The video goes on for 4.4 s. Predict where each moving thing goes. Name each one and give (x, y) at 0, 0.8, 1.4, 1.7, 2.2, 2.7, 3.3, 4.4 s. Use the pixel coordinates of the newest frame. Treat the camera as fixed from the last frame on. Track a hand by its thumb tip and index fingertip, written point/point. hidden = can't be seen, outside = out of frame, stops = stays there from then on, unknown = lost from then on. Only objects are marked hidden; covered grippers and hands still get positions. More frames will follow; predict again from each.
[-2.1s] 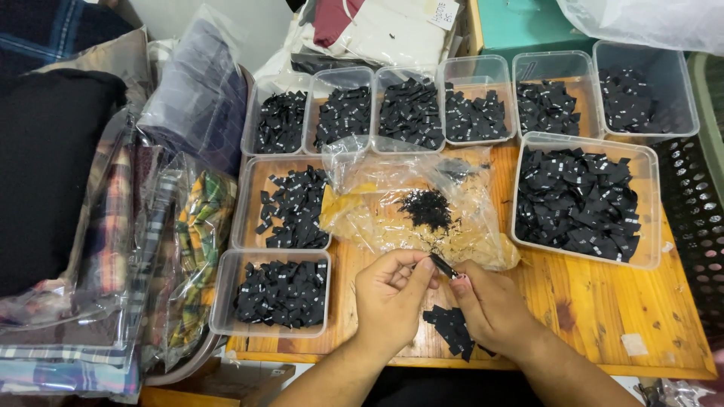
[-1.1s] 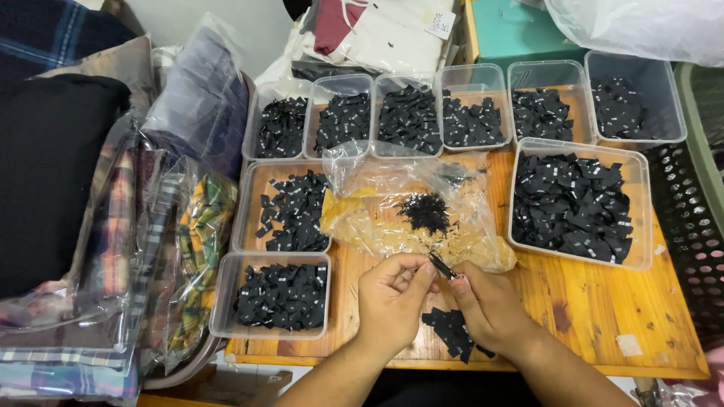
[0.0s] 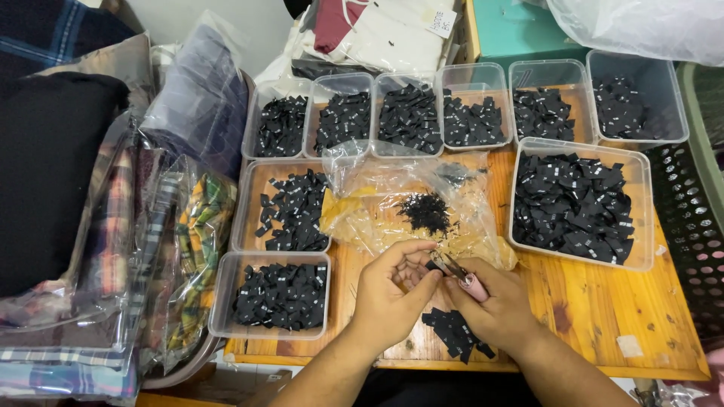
pink-handled thread snips: (464, 277) (466, 281) (478, 272) (472, 271) (451, 278) (451, 278) (449, 277) (463, 270)
small black fabric label: (432, 266) (439, 266) (444, 275) (438, 266) (429, 261) (431, 262) (429, 261) (400, 257)
left hand: (437, 274)/(436, 245) (434, 273)/(433, 243) (445, 283)/(449, 261) (438, 274)/(442, 269) (428, 267)/(432, 264) (433, 271)/(436, 268) (431, 269)/(433, 270) (374, 258)/(401, 253)
right hand: (448, 282)/(446, 272) (446, 287)/(441, 277) (454, 277)/(453, 275) (458, 280)/(447, 270) (453, 284)/(448, 289) (454, 285)/(447, 286) (451, 285)/(452, 292) (470, 274)/(461, 294)

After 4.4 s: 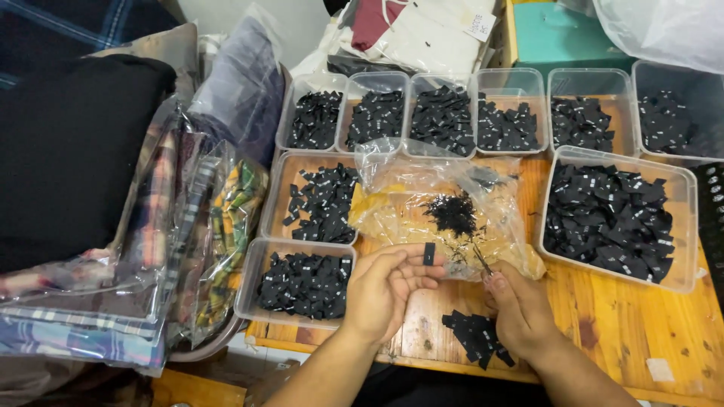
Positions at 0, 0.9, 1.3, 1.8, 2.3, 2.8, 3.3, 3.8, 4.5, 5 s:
small black fabric label: hidden hidden hidden hidden (473, 311) (459, 248) (464, 250) (469, 253) stops
left hand: (402, 253)/(430, 250) (323, 227)/(317, 206) (452, 314)/(469, 303) (471, 319)/(470, 314) (471, 315)/(471, 309) (451, 251)/(458, 244) (459, 254)/(465, 251) (465, 255)/(469, 256) (467, 258)/(470, 263) (468, 260)/(470, 265)
right hand: (498, 277)/(487, 297) (502, 279)/(491, 300) (503, 278)/(494, 297) (513, 273)/(493, 292) (516, 273)/(495, 291) (500, 274)/(483, 289) (489, 278)/(478, 285) (488, 278)/(478, 286) (483, 284)/(479, 287) (481, 283)/(481, 291)

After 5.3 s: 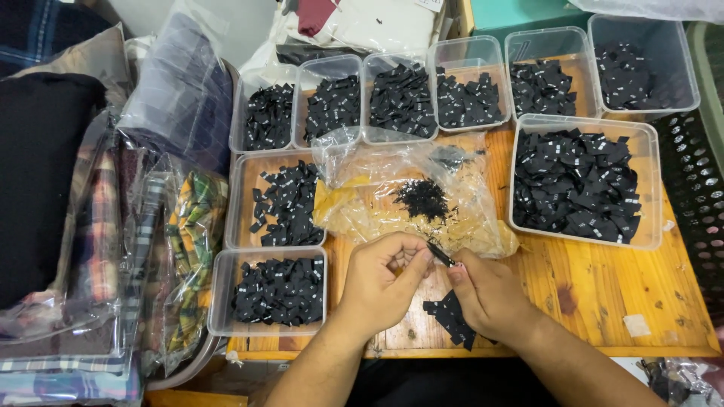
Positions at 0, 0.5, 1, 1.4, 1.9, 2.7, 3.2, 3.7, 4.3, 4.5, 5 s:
pink-handled thread snips: (451, 263) (451, 261) (460, 257) (462, 254) (460, 255) (454, 258) (454, 258) (453, 258) (451, 260) (450, 260) (465, 251)
left hand: (430, 253)/(432, 258) (429, 253)/(433, 257) (424, 248)/(428, 239) (426, 244)/(434, 235) (426, 246)/(429, 233) (429, 245)/(414, 220) (433, 247)/(418, 221) (433, 247)/(421, 227) (432, 248)/(419, 224) (432, 248)/(419, 223) (419, 239)/(409, 214)
right hand: (453, 271)/(453, 274) (453, 270)/(459, 282) (464, 263)/(461, 285) (468, 262)/(460, 281) (466, 261)/(460, 281) (457, 265)/(451, 270) (456, 267)/(452, 270) (455, 267)/(451, 270) (452, 268)/(453, 278) (452, 267)/(455, 279) (474, 257)/(468, 282)

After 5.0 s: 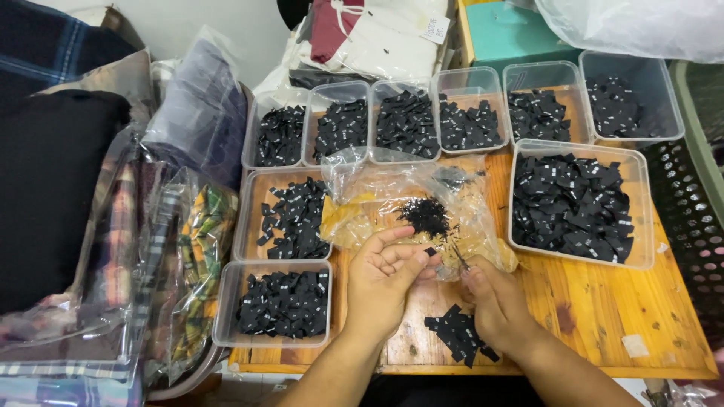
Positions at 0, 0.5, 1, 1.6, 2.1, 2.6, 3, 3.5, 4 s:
small black fabric label: (430, 251) (385, 258) hidden hidden hidden hidden hidden hidden hidden
small black fabric label: hidden hidden hidden hidden (457, 307) (444, 274) (443, 245) stops
left hand: (423, 253)/(414, 230) (381, 265)/(376, 252) (292, 252)/(290, 234) (424, 312)/(441, 301) (453, 312)/(458, 304) (445, 279)/(453, 272) (435, 249)/(442, 243) (436, 252)/(437, 245) (438, 252)/(437, 247)
right hand: (475, 273)/(470, 298) (478, 273)/(473, 298) (470, 277)/(465, 302) (474, 277)/(466, 294) (482, 275)/(473, 292) (487, 270)/(468, 292) (477, 267)/(463, 284) (461, 274)/(455, 281) (461, 275)/(455, 280)

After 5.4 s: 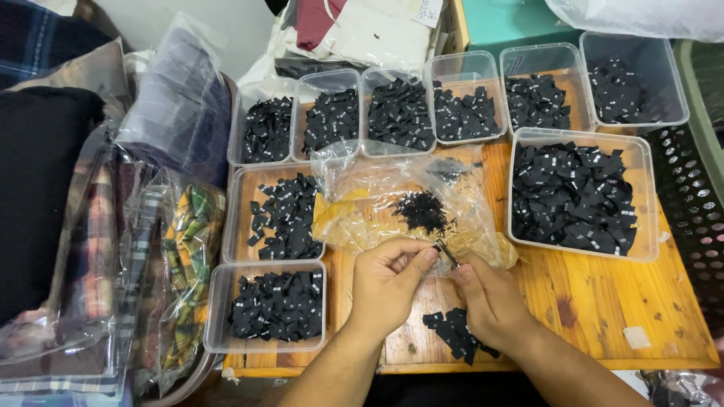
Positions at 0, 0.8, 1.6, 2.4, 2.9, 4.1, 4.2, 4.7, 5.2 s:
pink-handled thread snips: (457, 265) (455, 267) (456, 268) (455, 267) (456, 267) (480, 274) (479, 273) (477, 272) (473, 272)
left hand: (434, 254)/(435, 249) (433, 253)/(434, 249) (436, 255)/(437, 253) (435, 255)/(436, 254) (436, 256)/(438, 255) (447, 266)/(450, 259) (447, 265)/(449, 259) (443, 262)/(441, 257) (443, 261)/(442, 252)
right hand: (463, 269)/(454, 283) (459, 276)/(456, 283) (459, 277)/(453, 280) (457, 275)/(457, 289) (459, 275)/(456, 291) (463, 282)/(456, 261) (463, 279)/(457, 259) (460, 278)/(456, 260) (454, 278)/(452, 264)

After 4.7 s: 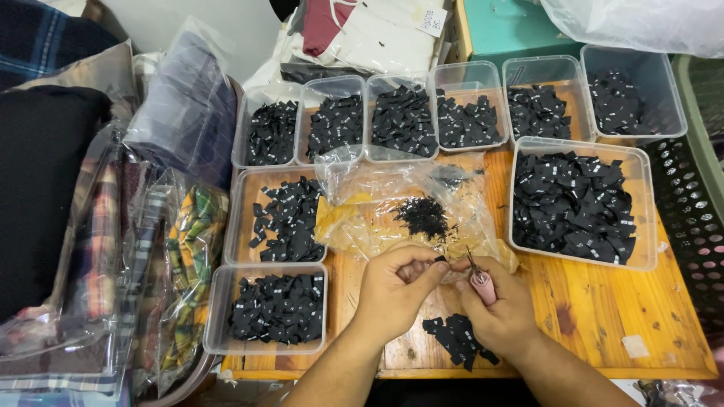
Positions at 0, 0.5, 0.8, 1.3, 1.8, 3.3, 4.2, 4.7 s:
pink-handled thread snips: (477, 277) (474, 277) (472, 276) (463, 273) (455, 273) (459, 272) (462, 274) (458, 280)
small black fabric label: (440, 260) (443, 257) (433, 251) (431, 250) (434, 252) (433, 256) (426, 256) hidden
left hand: (445, 267)/(443, 262) (444, 265)/(444, 257) (435, 259)/(436, 250) (428, 255)/(433, 248) (431, 257)/(436, 257) (430, 260)/(434, 258) (424, 262)/(428, 250) (290, 253)/(293, 233)
right hand: (461, 283)/(457, 265) (455, 283)/(453, 269) (463, 286)/(454, 273) (471, 279)/(454, 290) (458, 282)/(449, 282) (464, 278)/(460, 296) (471, 280)/(460, 293) (463, 284)/(459, 304)

